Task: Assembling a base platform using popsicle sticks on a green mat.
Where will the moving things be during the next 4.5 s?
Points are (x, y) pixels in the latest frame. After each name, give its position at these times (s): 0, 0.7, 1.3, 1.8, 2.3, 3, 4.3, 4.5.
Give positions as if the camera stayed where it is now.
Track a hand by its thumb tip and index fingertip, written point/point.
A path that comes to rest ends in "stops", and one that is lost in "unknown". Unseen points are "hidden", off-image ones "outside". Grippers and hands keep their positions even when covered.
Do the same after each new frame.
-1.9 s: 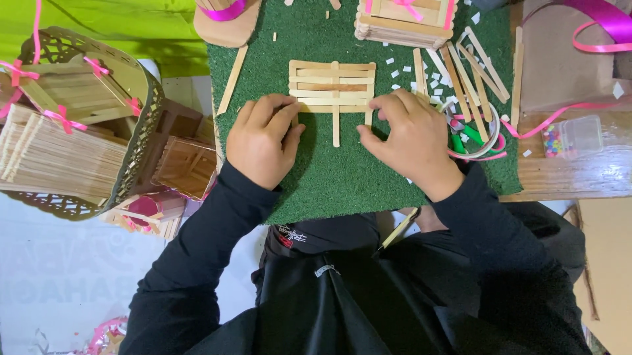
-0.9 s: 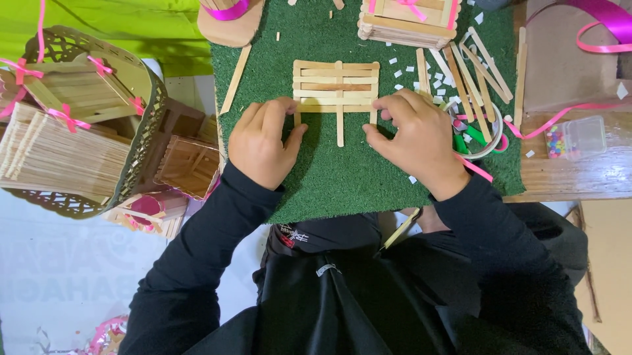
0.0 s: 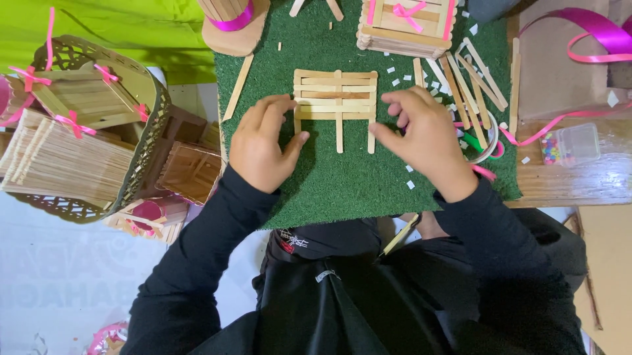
left hand: (302, 130)/(292, 107) (345, 128)/(355, 77) (344, 128)/(356, 79) (345, 127)/(356, 79) (344, 127)/(356, 79) (346, 127)/(357, 78) (349, 127)/(358, 74) (328, 88)/(332, 53)
right hand: (376, 126)/(385, 105) (389, 102)/(377, 79) (390, 100)/(377, 76) (393, 100)/(374, 78) (391, 101)/(374, 79) (381, 94)/(381, 83) (382, 95)/(380, 89) (381, 94)/(379, 94)

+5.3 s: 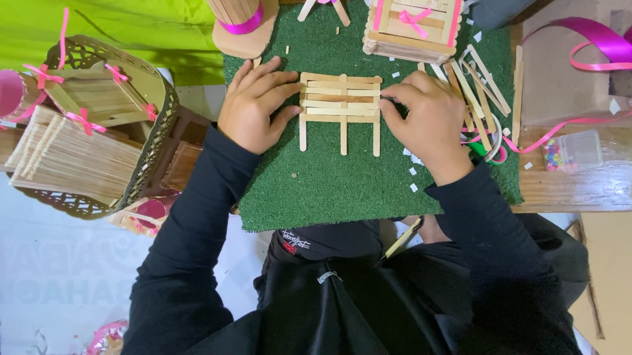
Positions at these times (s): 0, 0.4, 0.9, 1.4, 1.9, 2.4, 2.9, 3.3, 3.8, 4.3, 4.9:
brown popsicle stick: (485, 89) (485, 89) (485, 89) (485, 89) (485, 89) (485, 89) (477, 91) (484, 74) (436, 114) (367, 141) (383, 114)
tan popsicle stick: (459, 94) (459, 94) (459, 94) (462, 88) (492, 86) (501, 66) hidden hidden hidden (498, 95) (498, 95)
left hand: (300, 106)/(300, 87) (299, 104)/(297, 76) (278, 89)/(272, 102) (269, 91)/(270, 101) (268, 91)/(273, 101) (271, 92)/(274, 102) (270, 91)/(274, 102) (274, 91)/(277, 101) (343, 130)/(346, 112) (343, 133)/(340, 129) (306, 93)/(301, 94)
right hand: (383, 96)/(384, 98) (385, 96)/(385, 92) (502, 68)/(494, 67) (461, 97)/(468, 102) (492, 89)/(489, 93) (496, 81)/(497, 84) (484, 90)/(479, 90) (482, 77)/(482, 85) (426, 102)/(417, 98) (379, 137)/(377, 131) (395, 117)/(394, 113)

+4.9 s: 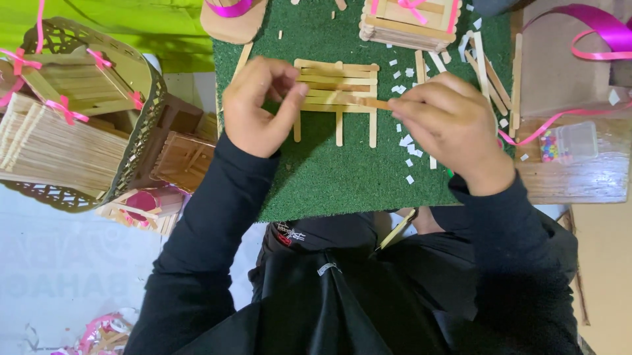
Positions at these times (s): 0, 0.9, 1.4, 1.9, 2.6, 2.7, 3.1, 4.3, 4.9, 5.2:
pale popsicle stick: (421, 74) (421, 74) (430, 87) (458, 74) (332, 115) stops
brown popsicle stick: (380, 104) (488, 70) (471, 80) stops
left hand: (299, 82)/(294, 83) (284, 89)/(279, 93) (281, 90)/(278, 94) (281, 89)/(277, 94) (293, 122)/(290, 111) stops
right hand: (392, 107)/(390, 103) (501, 86)/(490, 77) (431, 90)/(433, 107) (455, 85)/(458, 77) (350, 112)/(339, 111) (349, 114)/(337, 114) (355, 115)/(343, 115) (355, 116)/(343, 116) (347, 117)/(337, 117) (346, 123)/(338, 116)

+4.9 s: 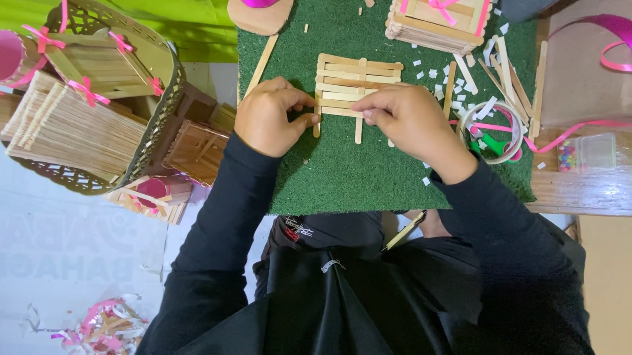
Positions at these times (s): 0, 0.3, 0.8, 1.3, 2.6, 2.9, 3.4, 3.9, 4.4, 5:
pale popsicle stick: (357, 113) (356, 114) (356, 112) (373, 114) (377, 114) (378, 114) (383, 114) (379, 114) hidden hidden
left hand: (313, 118)/(310, 106) (312, 119)/(309, 105) (311, 117)/(308, 98) (369, 118)/(366, 111) (371, 117)/(374, 110) (373, 117)/(373, 108) (374, 112)/(373, 111) (365, 113)/(368, 110) (370, 127)/(377, 113) (370, 133)/(376, 112)
right hand: (369, 114)/(358, 113) (367, 120)/(359, 112) (376, 117)/(376, 105) (398, 135)/(402, 119) (392, 133)/(400, 115) (391, 132)/(401, 111) stops

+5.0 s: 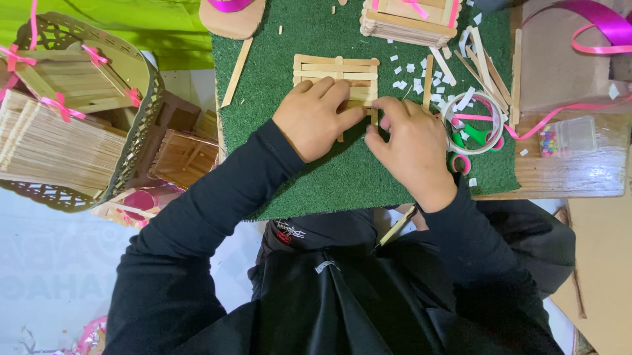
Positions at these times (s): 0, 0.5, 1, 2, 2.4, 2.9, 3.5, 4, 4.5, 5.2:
pale popsicle stick: hidden hidden hidden hidden hidden (358, 112) (358, 111) (333, 112) stops
left hand: (352, 131)/(356, 111) (348, 134)/(356, 112) (348, 137)/(357, 112) (349, 138)/(360, 113) (355, 121)/(356, 110) (348, 111)/(354, 102) (349, 104)/(350, 103) (296, 83)/(309, 69) (293, 103)/(289, 98) (288, 102)/(287, 102)
right hand: (374, 129)/(377, 107) (377, 128)/(377, 107) (376, 129)/(379, 102) (377, 129)/(388, 87) (376, 130)/(388, 87) (374, 127)/(382, 94) (374, 125)/(375, 100) (373, 120)/(377, 100) (360, 111)/(363, 104) (387, 118)/(377, 97)

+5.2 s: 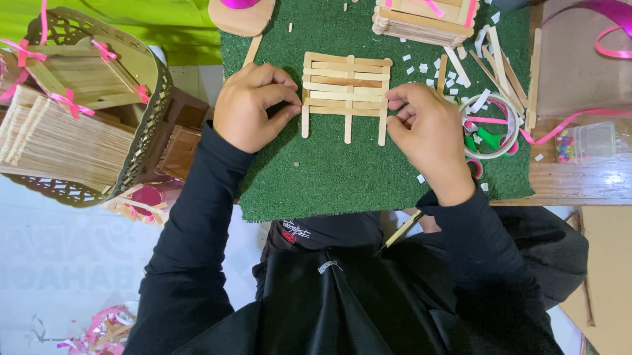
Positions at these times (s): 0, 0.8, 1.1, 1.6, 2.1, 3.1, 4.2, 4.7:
left hand: (297, 102)/(296, 101) (299, 103)/(295, 102) (307, 105)/(295, 96) (309, 116)/(300, 93) (309, 118)/(300, 94) (320, 129)/(316, 115) (366, 206)/(357, 144) (367, 200)/(356, 138)
right hand: (398, 120)/(388, 98) (395, 121)/(390, 97) (384, 117)/(384, 100) (371, 110)/(380, 102) (374, 116)/(381, 99) (354, 111)/(360, 115) (357, 112)/(357, 114) (350, 110)/(355, 112)

